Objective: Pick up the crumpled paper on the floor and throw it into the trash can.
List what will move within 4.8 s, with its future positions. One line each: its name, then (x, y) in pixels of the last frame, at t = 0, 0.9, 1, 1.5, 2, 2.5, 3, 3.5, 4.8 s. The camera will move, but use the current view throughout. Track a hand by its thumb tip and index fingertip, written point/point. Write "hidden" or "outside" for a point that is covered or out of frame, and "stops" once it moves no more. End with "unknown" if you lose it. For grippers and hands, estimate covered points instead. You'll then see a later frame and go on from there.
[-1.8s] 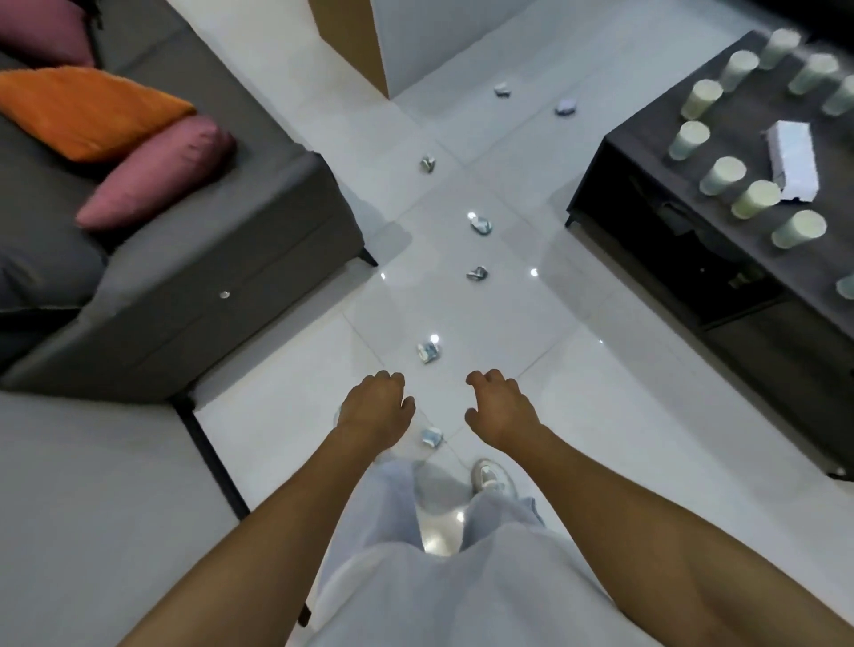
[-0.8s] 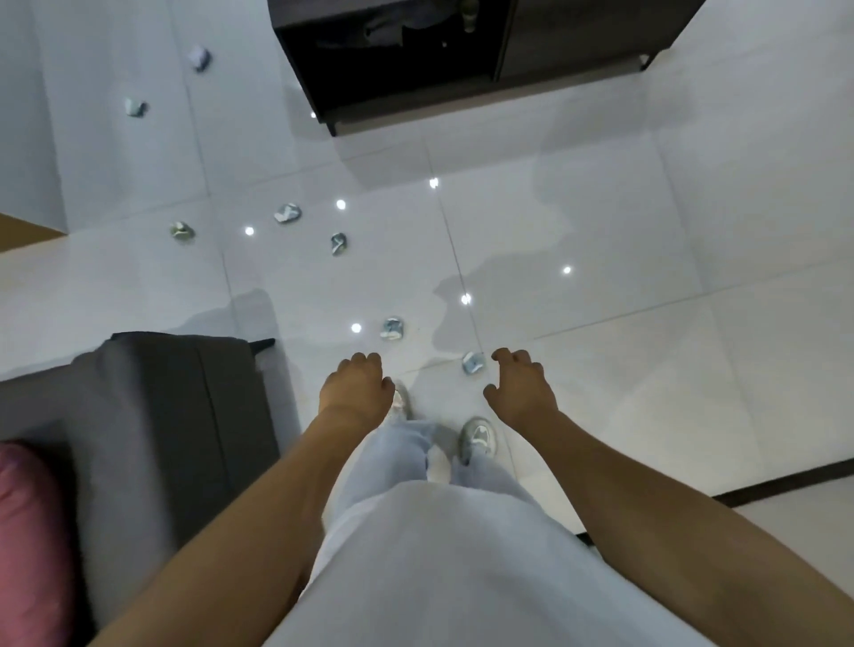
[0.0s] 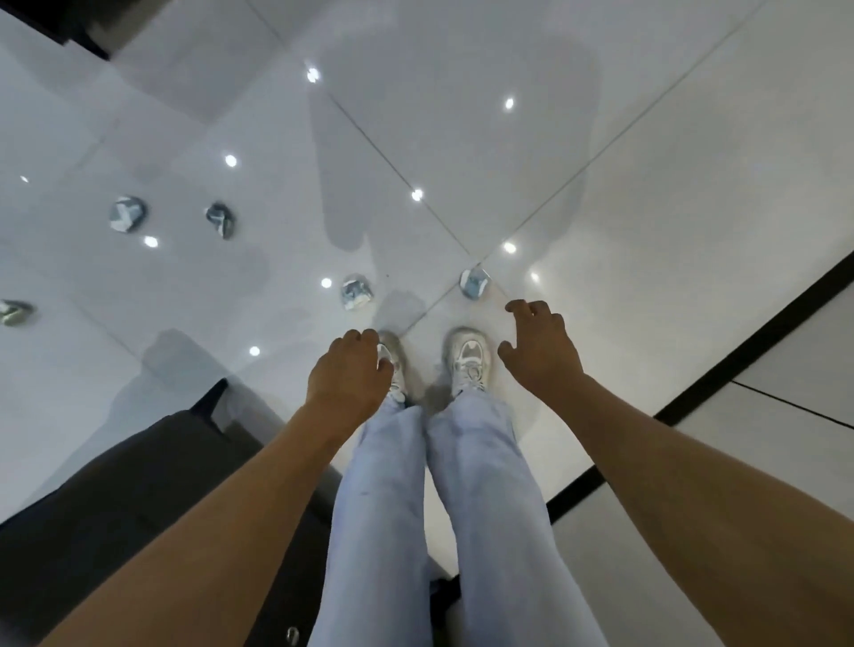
crushed blue and white paper cup: (474, 282) (450, 289) (434, 295) (381, 328) (332, 333) (333, 330) (336, 303) (631, 250) hidden
crushed blue and white paper cup: (355, 292) (355, 292) (355, 292) (355, 292) (355, 292) (359, 299) (374, 284) (684, 252) hidden
left hand: (384, 349)/(373, 337) (411, 304)/(407, 291) (414, 305)/(410, 286) (382, 329)/(378, 293) (330, 338)/(324, 331) (334, 336)/(325, 330) (329, 313)/(321, 295) (606, 280)/(579, 190) unknown
right hand: (507, 341)/(512, 305) (455, 303)/(455, 274) (436, 311)/(435, 280) (389, 335)/(376, 304) (369, 308)/(344, 282) (372, 308)/(351, 296) (380, 297)/(360, 265) (730, 287)/(714, 204) unknown

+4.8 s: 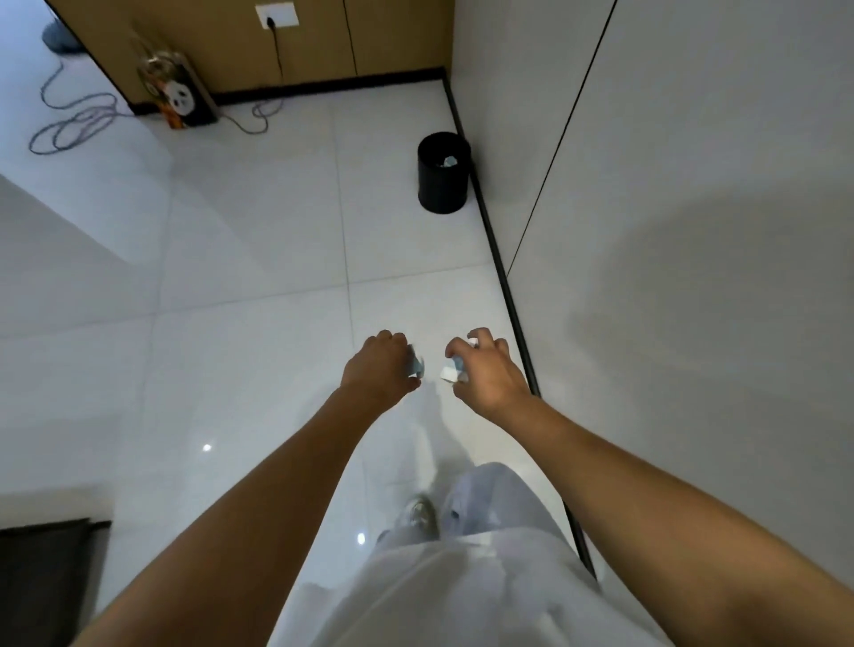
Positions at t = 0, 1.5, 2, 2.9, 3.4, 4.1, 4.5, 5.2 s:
crushed blue and white paper cup: (415, 364) (428, 40) (421, 69) hidden hidden hidden hidden hidden
crushed blue and white paper cup: (456, 365) (453, 57) (445, 77) hidden hidden hidden hidden hidden
left hand: (418, 377)/(403, 348) (431, 40)/(421, 38) (424, 69)/(415, 69) (444, 86)/(438, 83) (384, 30)/(375, 37) (309, 171)/(305, 194) (345, 341)/(348, 368) outside
right hand: (466, 376)/(450, 352) (452, 48)/(449, 39) (444, 70)/(442, 64) (455, 85)/(457, 81) (392, 26)/(383, 24) (315, 161)/(294, 173) (324, 324)/(302, 348) outside

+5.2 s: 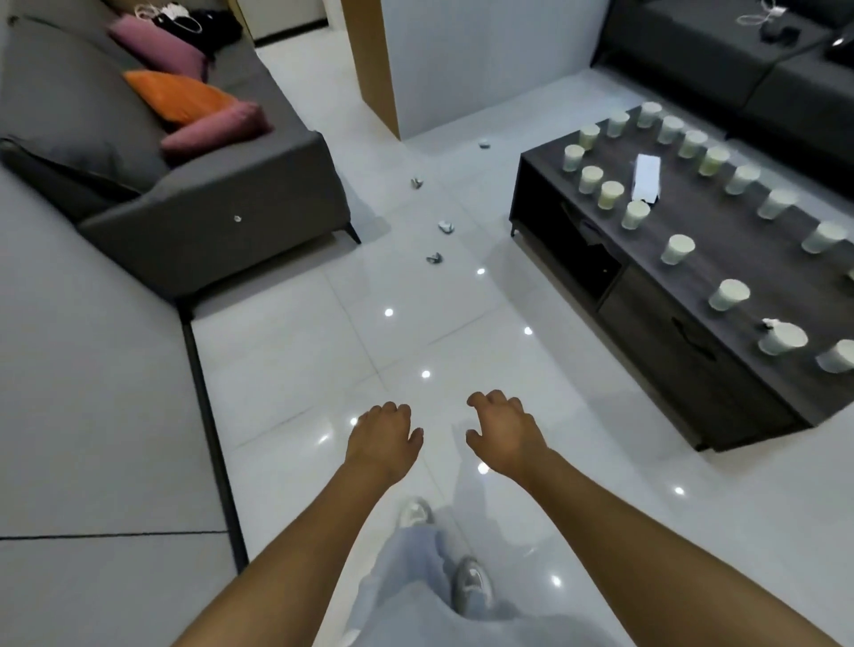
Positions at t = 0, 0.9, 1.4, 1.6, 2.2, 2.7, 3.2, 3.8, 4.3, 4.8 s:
crushed blue and white paper cup: (434, 259) (434, 259) (434, 259) (434, 259) (434, 259) (434, 259) (425, 242) (415, 206) stops
left hand: (419, 424)/(404, 416) (386, 151)/(380, 156) (401, 91)/(397, 98) (403, 87)/(400, 94) (416, 138)/(415, 143) (414, 215)/(415, 217) (417, 221)/(420, 224) (412, 201)/(418, 204) stops
right hand: (472, 426)/(472, 399) (420, 159)/(424, 156) (432, 102)/(440, 102) (429, 101)/(439, 104) (434, 157)/(444, 160) (428, 245)/(441, 246) (421, 239)/(428, 236) (416, 201)/(422, 199) (440, 223)/(448, 216) (440, 221)/(443, 216)

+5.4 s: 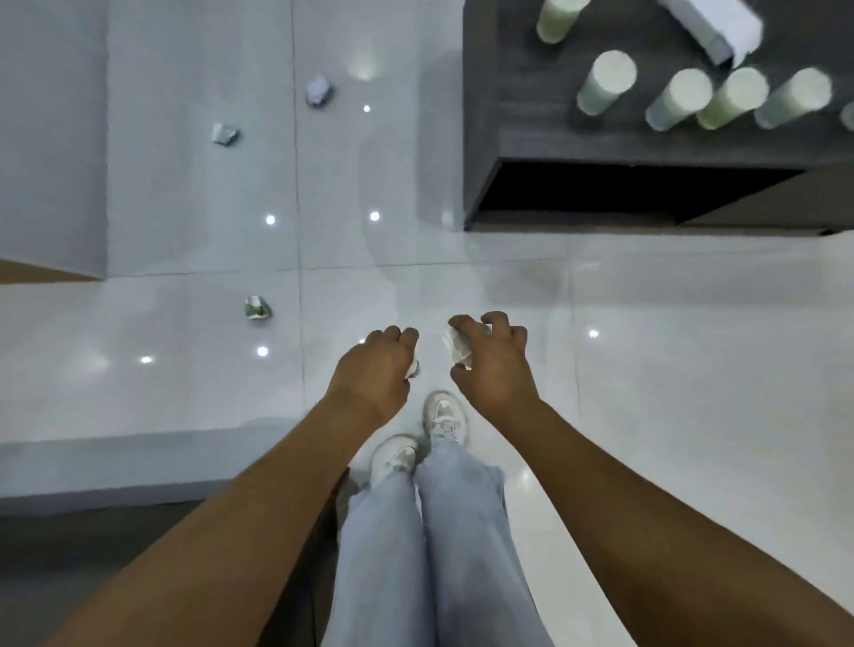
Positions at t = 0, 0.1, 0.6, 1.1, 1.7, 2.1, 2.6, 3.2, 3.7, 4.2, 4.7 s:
crushed blue and white paper cup: (412, 367) (443, 383) outside outside outside outside outside outside outside outside outside
crushed blue and white paper cup: (460, 344) (502, 368) outside outside outside outside outside outside outside outside outside
left hand: (397, 368)/(411, 337) (430, 384)/(447, 349) outside outside outside outside outside outside outside outside outside
right hand: (463, 361)/(453, 317) (508, 389)/(499, 337) outside outside outside outside outside outside outside outside outside

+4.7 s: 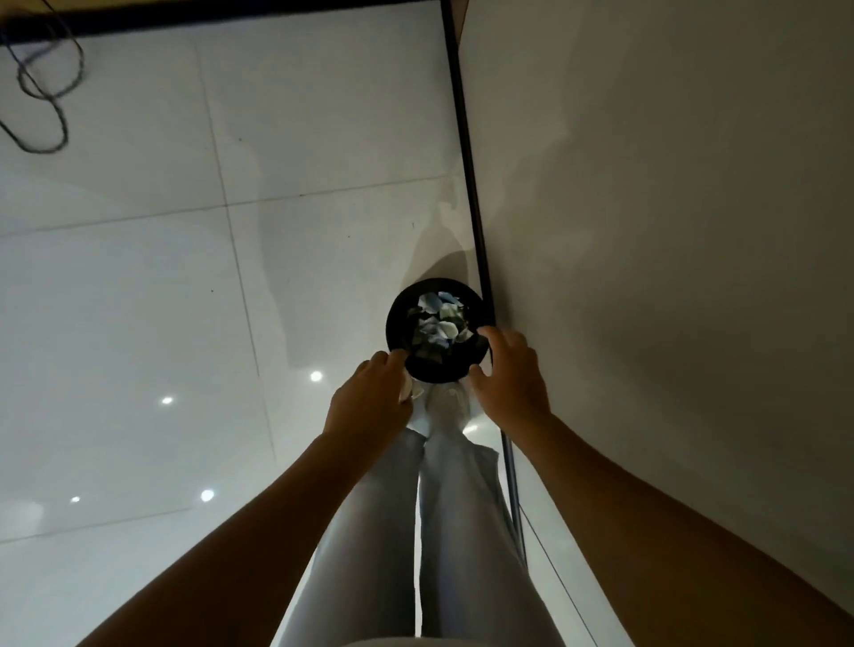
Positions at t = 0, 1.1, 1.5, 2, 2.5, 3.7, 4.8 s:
left hand: (413, 388)/(406, 344) outside outside outside outside outside outside
right hand: (473, 361)/(480, 324) outside/(66, 624) outside outside outside outside outside

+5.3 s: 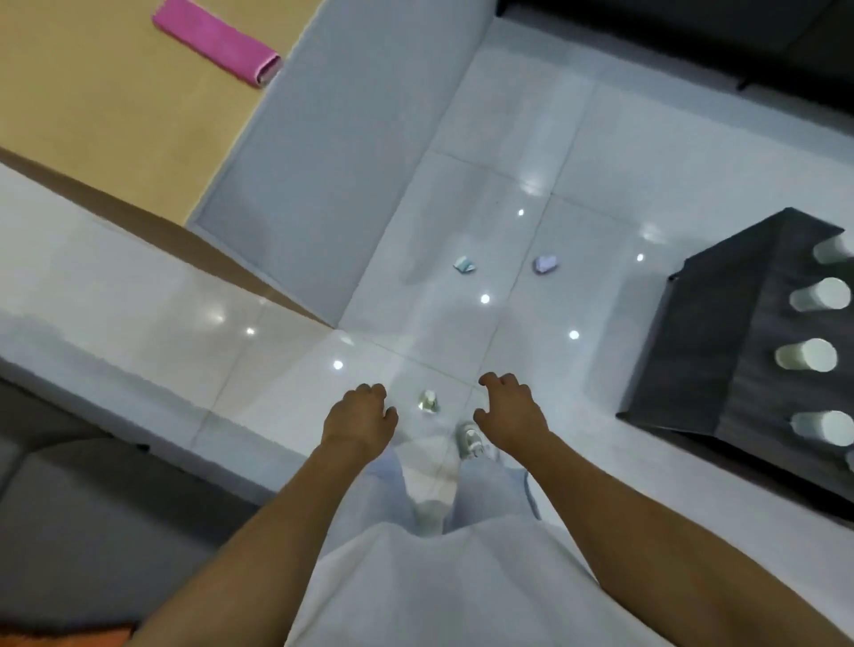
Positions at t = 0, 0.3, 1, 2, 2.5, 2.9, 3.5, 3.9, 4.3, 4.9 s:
crushed green and white paper cup: (428, 402) (428, 402) (428, 402) (399, 365) (407, 307) (440, 250) (460, 219) (449, 234) (454, 235) (539, 180)
crushed blue and white paper cup: (464, 265) (464, 265) (464, 265) (464, 265) (464, 265) (464, 265) (464, 265) (462, 262) (467, 258) (557, 195)
left hand: (391, 401)/(381, 393) (370, 358)/(366, 347) (391, 369)/(391, 361) (401, 363)/(411, 356) (401, 291)/(407, 288) (439, 232)/(445, 230) (461, 203)/(464, 201) (452, 222)/(454, 220) (457, 223)/(459, 220) (545, 154)/(551, 154)
right hand: (481, 409)/(484, 379) (449, 401)/(469, 381) (432, 397)/(446, 392) (397, 368)/(406, 353) (422, 309)/(441, 288) (472, 256)/(485, 243) (483, 247)/(492, 235) (465, 266)/(470, 252) (472, 262)/(474, 251) (560, 192)/(570, 182)

